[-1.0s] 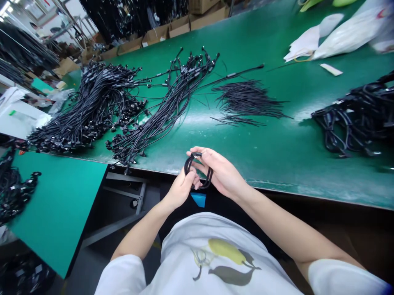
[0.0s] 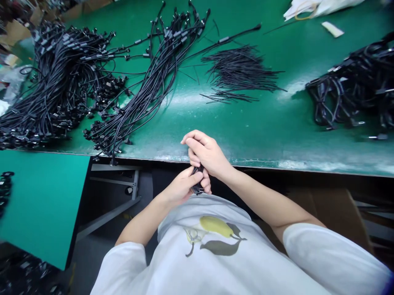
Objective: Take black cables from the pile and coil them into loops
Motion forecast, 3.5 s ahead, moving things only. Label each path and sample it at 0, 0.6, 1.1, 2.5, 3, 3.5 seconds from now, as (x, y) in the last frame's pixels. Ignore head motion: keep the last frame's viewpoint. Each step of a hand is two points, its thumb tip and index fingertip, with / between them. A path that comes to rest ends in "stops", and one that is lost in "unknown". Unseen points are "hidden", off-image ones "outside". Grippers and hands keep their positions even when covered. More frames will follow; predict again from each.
black cable: (198, 176) (201, 166) (173, 147) (209, 153) (209, 162) (211, 158)
left hand: (205, 172)/(204, 177) (202, 157)/(205, 170) (168, 141)/(178, 150) (205, 160)/(207, 167) (206, 163)/(209, 164) (204, 166)/(209, 163)
right hand: (184, 139)/(184, 143) (193, 133)/(188, 137) (179, 162)/(178, 148) (214, 151)/(210, 139) (213, 164)/(222, 164) (211, 165)/(219, 167)

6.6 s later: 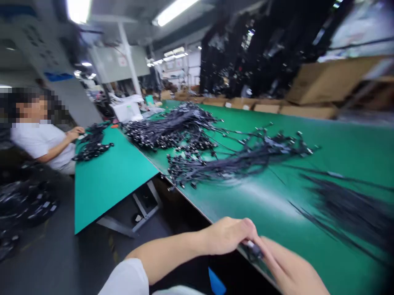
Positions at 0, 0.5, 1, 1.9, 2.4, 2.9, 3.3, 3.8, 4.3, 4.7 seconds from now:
black cable: (254, 248) (280, 239) (277, 239) (311, 272) hidden hidden hidden hidden hidden hidden
black cable: hidden hidden hidden hidden hidden hidden (218, 177) (260, 144) (231, 222) (224, 189)
left hand: (256, 223)/(270, 257) (263, 248)/(271, 239) (278, 250)/(276, 243) (301, 271)/(292, 266) (240, 213)/(246, 214) (203, 168)/(203, 168) (200, 188)/(204, 184) (181, 176)/(179, 180) (223, 217)/(227, 215) (192, 178)/(201, 177)
right hand: (255, 238)/(263, 261) (270, 247)/(277, 267) (272, 227)/(273, 214) (334, 263)/(305, 259) unknown

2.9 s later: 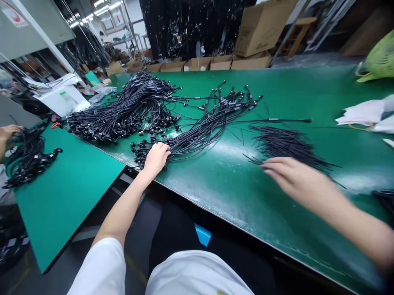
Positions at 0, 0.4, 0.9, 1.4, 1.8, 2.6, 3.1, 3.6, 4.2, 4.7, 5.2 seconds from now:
black cable: hidden (183, 158) (210, 115) (200, 204) (187, 173) (228, 200) (239, 216) (248, 233) (250, 238) (251, 237) (252, 236)
left hand: (169, 153)/(170, 151) (165, 180)/(170, 172) (143, 173)/(142, 178) (191, 202)/(196, 197) (152, 173)/(161, 170) (217, 196)/(224, 215) (222, 212)/(227, 220) (246, 239)/(243, 243) (251, 227)/(252, 243) (241, 220)/(236, 229) (252, 237)/(241, 244)
right hand: (265, 170)/(257, 169) (205, 134)/(203, 136) unknown

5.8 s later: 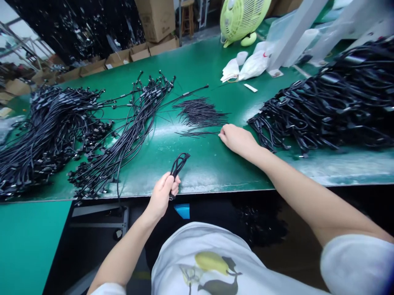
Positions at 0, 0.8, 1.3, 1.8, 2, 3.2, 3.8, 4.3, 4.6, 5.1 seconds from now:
black cable: (177, 169) (177, 170) (170, 209) (161, 188) (171, 167) (168, 176) (184, 185) (188, 173) (188, 172) (182, 170)
black twist tie: (211, 134) (176, 182) (174, 178) (172, 173) (171, 171) hidden (184, 186) (189, 170) (189, 171) (181, 173)
left hand: (174, 173)/(177, 181) (173, 180)/(177, 169) (179, 189)/(177, 197) (149, 175)/(168, 184) (159, 178)/(177, 190) (169, 188)/(174, 176) (181, 191)/(193, 193) (180, 202)/(180, 189) (185, 202)/(178, 191) (174, 188)/(179, 189)
right hand: (219, 134)/(221, 137) (181, 184)/(180, 187) (180, 191)/(185, 195) (168, 176)/(176, 185) (173, 171)/(179, 179) (179, 186)/(184, 187) (179, 164)/(181, 169) (186, 150)/(188, 156) (184, 146)/(188, 149) (178, 156)/(177, 153)

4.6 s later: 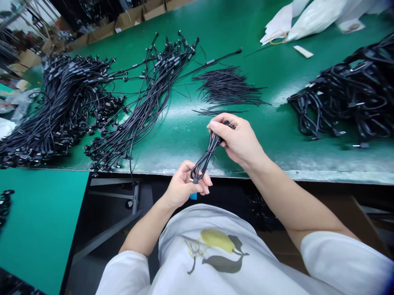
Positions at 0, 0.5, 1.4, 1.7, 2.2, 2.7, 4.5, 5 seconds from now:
black cable: (209, 153) (201, 151) (192, 146) (194, 147) (193, 151) (211, 164) hidden hidden
black twist tie: (210, 152) (200, 155) (188, 159) (192, 157) (190, 162) (211, 162) hidden hidden
left hand: (203, 185)/(194, 173) (192, 169)/(194, 171) (188, 159)/(191, 170) (191, 161)/(197, 170) (190, 163)/(192, 177) (199, 161)/(212, 172) (183, 164)/(185, 162) (134, 153)/(135, 146)
right hand: (207, 123)/(210, 128) (198, 135)/(197, 132) (194, 147)/(198, 145) (197, 139)/(201, 142) (199, 141)/(192, 128) (210, 124)/(212, 130) outside unknown

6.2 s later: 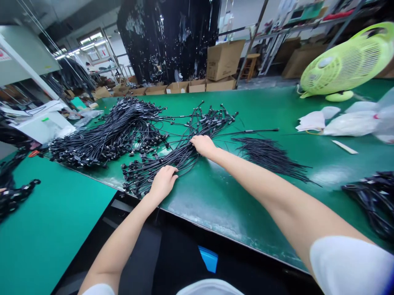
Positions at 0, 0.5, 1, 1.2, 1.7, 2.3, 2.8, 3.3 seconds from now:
black cable: (192, 147) (173, 90) (192, 140) (219, 198) (191, 179) (208, 190) (206, 203) (214, 213)
left hand: (175, 175)/(177, 172) (162, 148)/(155, 138) (155, 159)/(162, 165) (210, 203)/(212, 202) (160, 180)/(169, 177) (187, 203)/(198, 200) (196, 203)/(201, 191) (209, 209)/(213, 225)
right hand: (194, 142)/(191, 143) (199, 58)/(181, 66) (253, 192)/(267, 202) (238, 222)/(244, 226) (268, 196)/(253, 189) (238, 189)/(226, 180) (240, 241)/(243, 243) (226, 197)/(222, 205)

